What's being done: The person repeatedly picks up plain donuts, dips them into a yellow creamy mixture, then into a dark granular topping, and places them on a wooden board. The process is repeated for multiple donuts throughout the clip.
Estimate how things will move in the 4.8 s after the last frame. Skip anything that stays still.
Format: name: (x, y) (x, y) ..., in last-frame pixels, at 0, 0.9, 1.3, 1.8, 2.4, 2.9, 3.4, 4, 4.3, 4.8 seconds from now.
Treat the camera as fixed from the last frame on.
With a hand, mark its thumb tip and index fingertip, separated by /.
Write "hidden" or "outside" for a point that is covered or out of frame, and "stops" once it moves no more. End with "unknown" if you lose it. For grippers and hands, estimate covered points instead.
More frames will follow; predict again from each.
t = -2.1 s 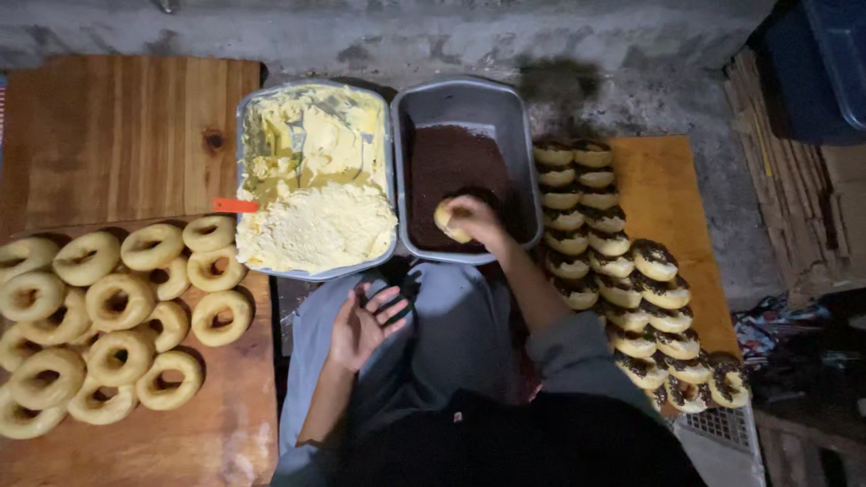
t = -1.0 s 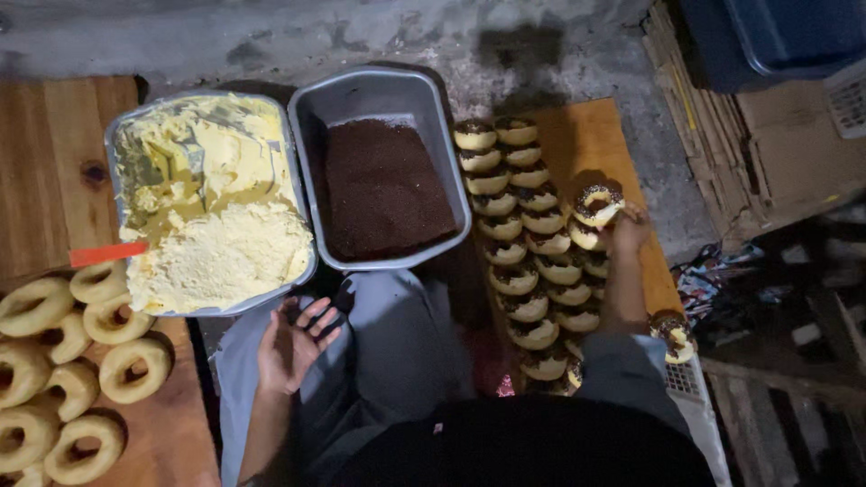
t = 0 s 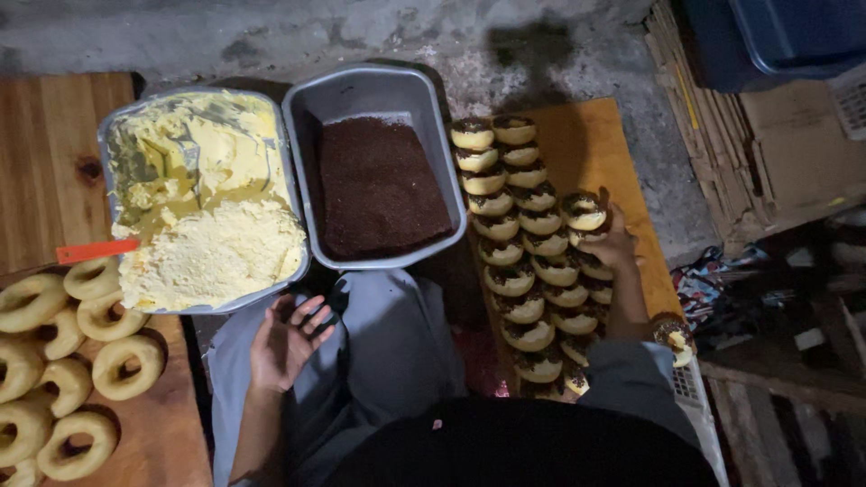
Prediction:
ring donut: (93, 277) (93, 277) (93, 277) (93, 277) (45, 387) (261, 335) (159, 270) (144, 303) (135, 355) (149, 344)
ring donut: (111, 315) (111, 315) (111, 315) (70, 336) outside (249, 404) (175, 353) (169, 333) (166, 354) (177, 350)
left hand: (265, 311)/(288, 296) (266, 311)/(284, 294) (249, 319)/(261, 308) (109, 288)/(65, 277) (66, 377)/(31, 353) (242, 401)/(218, 382) (128, 359)/(161, 333) (141, 353)/(160, 323) (128, 353)/(156, 324) (137, 354)/(168, 325)
right hand: (575, 240)/(611, 196) (562, 222)/(610, 186) (560, 208)/(569, 200) (434, 310)/(436, 302) (293, 354)/(289, 331) (266, 359)/(263, 335) (164, 303)/(145, 279) (153, 327)/(145, 309) (162, 365)/(143, 350) (167, 345)/(152, 329)

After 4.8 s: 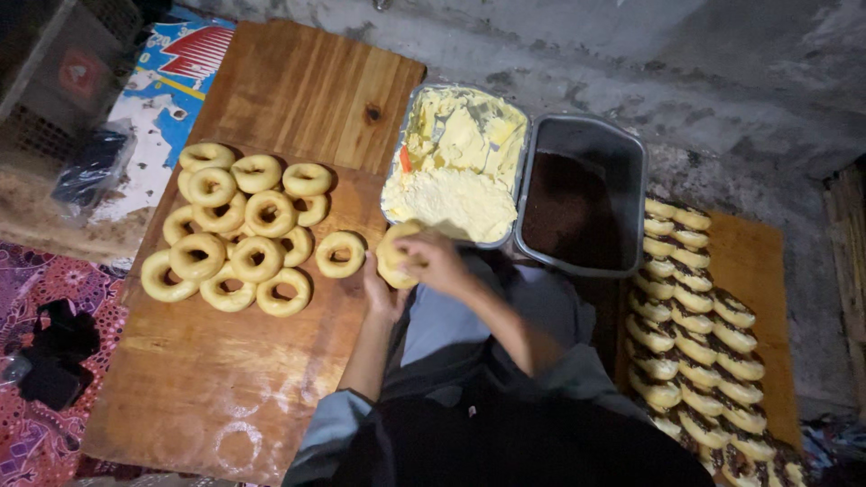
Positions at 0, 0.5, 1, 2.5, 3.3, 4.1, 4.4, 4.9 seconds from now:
ring donut: (402, 249) (415, 248) (449, 267) (486, 269) (493, 279) (490, 283) (494, 253) (484, 269)
ring donut: (395, 266) (403, 269) (417, 273) (449, 278) (456, 282) (455, 275) (471, 289) (459, 267)
left hand: (370, 256)/(396, 245) (374, 260)/(403, 249) (388, 258)/(422, 251) (418, 270)/(450, 256) (422, 270)/(456, 257) (422, 265)/(456, 254) (436, 266)/(467, 262) (433, 253)/(458, 247)
right hand: (409, 256)/(408, 240) (416, 260)/(416, 238) (446, 290)/(440, 266) (476, 302)/(487, 277) (485, 309)/(501, 286) (496, 314)/(501, 287) (488, 288)/(496, 256) (499, 297)/(494, 263)

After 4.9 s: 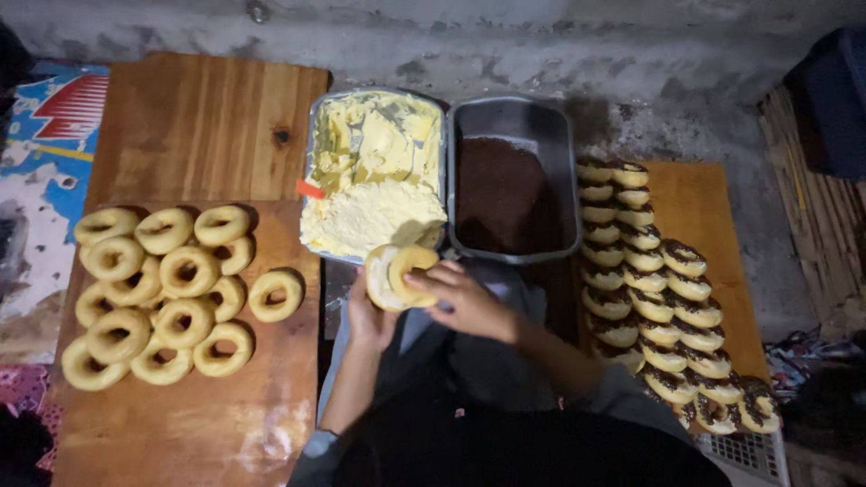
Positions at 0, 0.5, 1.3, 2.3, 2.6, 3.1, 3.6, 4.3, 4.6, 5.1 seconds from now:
ring donut: (414, 275) (493, 221) (698, 230) (678, 238) stops
ring donut: (388, 279) (414, 301) (405, 298) (464, 312) (495, 228) (488, 222) (625, 238) (702, 207) (683, 212) (672, 213)
left hand: (360, 270)/(386, 257) (385, 292)/(413, 285) (381, 287)/(403, 278) (444, 291)/(460, 286) (426, 277)/(437, 276) (413, 279)/(426, 273) (348, 286)/(366, 277) (374, 315)/(371, 313) (373, 312)/(373, 312) (327, 310)/(330, 310)
right hand: (433, 301)/(418, 270) (495, 238)/(487, 221) (711, 242)/(728, 232) (529, 278)/(516, 273) (515, 230)/(503, 224) (499, 228)/(495, 218) (653, 249)/(650, 238) (734, 210)/(731, 202) (703, 206)/(709, 204) (634, 245)/(639, 244)

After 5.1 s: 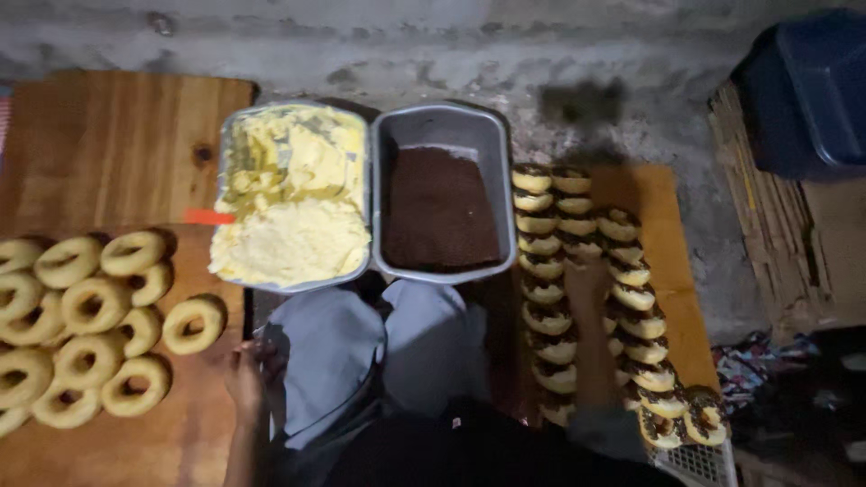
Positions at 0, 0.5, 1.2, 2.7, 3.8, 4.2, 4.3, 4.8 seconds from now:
ring donut: (192, 326) (192, 326) (285, 315) (291, 256) (268, 317) (309, 280) (339, 270) (438, 197)
ring donut: (134, 387) (140, 381) (291, 331) (280, 308) (283, 311) (321, 309) (333, 307) (364, 325)
left hand: (251, 347)/(255, 347) (118, 378)/(79, 412) (269, 336)/(254, 326) (228, 330)/(250, 307) (242, 323)/(268, 300) (279, 319)/(303, 296) (290, 318)/(315, 295) (326, 326)/(353, 308)
right hand: (570, 261)/(576, 259) (475, 309)/(479, 294) (359, 331)/(359, 308) (277, 283)/(264, 264) (281, 343)/(260, 321) (304, 313)/(297, 284) (322, 294)/(320, 263) (433, 204)/(435, 187)

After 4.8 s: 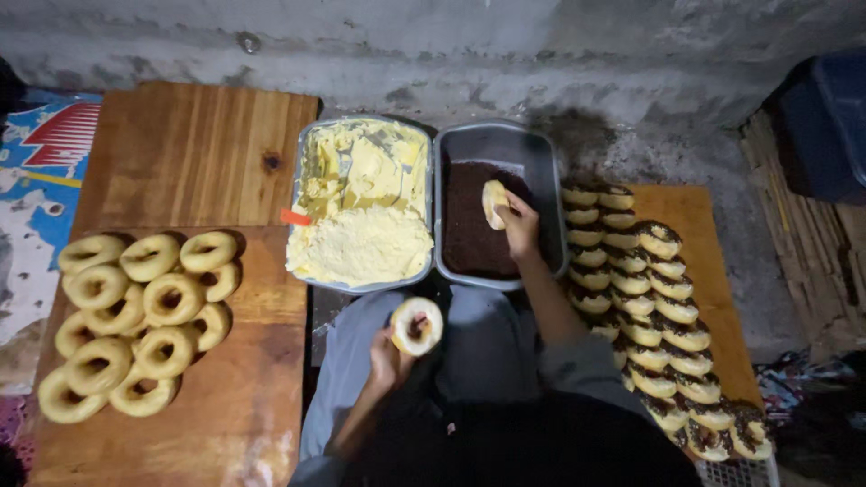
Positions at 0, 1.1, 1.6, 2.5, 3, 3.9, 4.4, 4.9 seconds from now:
ring donut: (495, 204) (649, 242) (663, 214) (655, 218) (655, 218) (655, 218) hidden hidden
ring donut: (415, 326) (404, 321) (407, 329) (447, 313) (464, 225) (683, 200) (651, 191) (648, 194)
left hand: (390, 323)/(412, 308) (380, 318)/(405, 305) (384, 323)/(407, 312) (418, 295)/(440, 298) (415, 285)/(438, 290) (416, 283)/(440, 282) (416, 282)/(439, 281) (427, 290)/(445, 287)
right hand: (493, 210)/(495, 194) (672, 251)/(668, 238) (693, 203)/(690, 201) (476, 298)/(459, 292) (466, 232)/(461, 219) (710, 202)/(710, 199) (674, 183)/(672, 177) (602, 250)/(601, 237)

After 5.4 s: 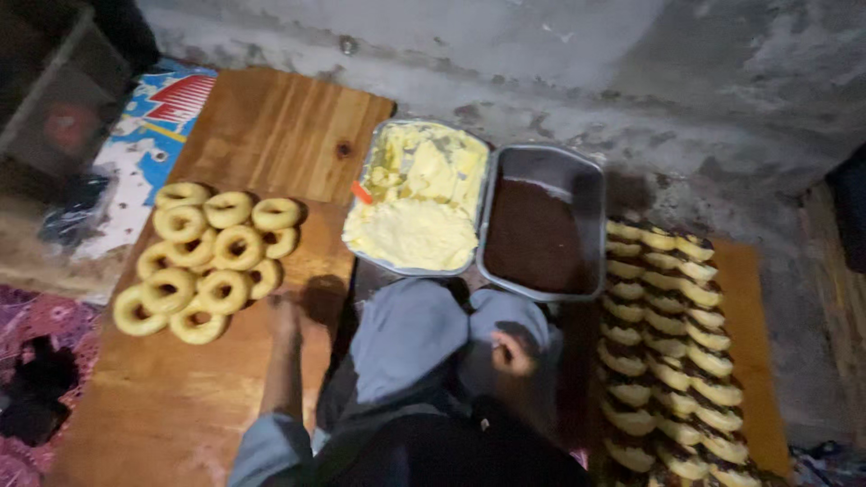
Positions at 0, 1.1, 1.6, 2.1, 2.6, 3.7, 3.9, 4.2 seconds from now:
ring donut: (238, 248) (383, 304) (401, 266) (388, 261) (409, 249) (427, 295) (455, 277) (440, 303)
ring donut: (223, 291) (397, 328) (371, 302) (370, 292) (381, 298) (406, 292) (420, 304) (413, 307)
left hand: (286, 282)/(289, 283) (371, 311)/(355, 308) (347, 284)/(369, 283) (342, 284)/(369, 275) (352, 288)/(381, 278) (395, 294)/(412, 278) (391, 297)/(419, 284) (386, 293)/(415, 283)
right hand: (500, 346)/(497, 337) (412, 331)/(412, 321) (400, 285)/(395, 263) (391, 282)/(383, 267) (403, 271)/(396, 256) (428, 313)/(440, 285) (443, 302)/(457, 278) (437, 334)/(435, 306)

